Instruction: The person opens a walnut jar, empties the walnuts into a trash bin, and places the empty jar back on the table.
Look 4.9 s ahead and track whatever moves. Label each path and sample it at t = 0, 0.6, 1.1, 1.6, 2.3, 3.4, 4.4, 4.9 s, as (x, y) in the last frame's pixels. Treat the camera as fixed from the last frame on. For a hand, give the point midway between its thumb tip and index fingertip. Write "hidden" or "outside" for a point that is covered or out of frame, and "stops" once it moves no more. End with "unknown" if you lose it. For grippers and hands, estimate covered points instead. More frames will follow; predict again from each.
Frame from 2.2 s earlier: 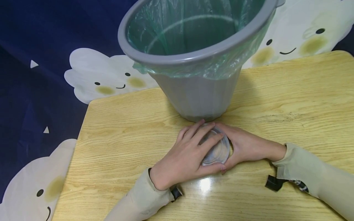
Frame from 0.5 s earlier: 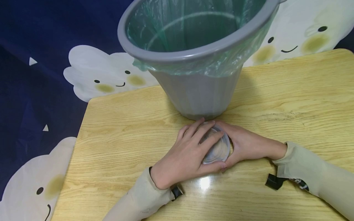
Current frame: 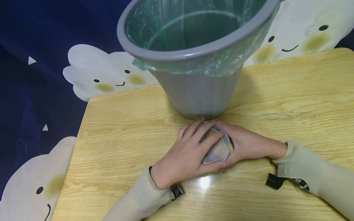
left hand: (225, 149) (225, 148) (225, 148) (225, 147) (225, 147) (225, 149) (228, 156) (227, 161)

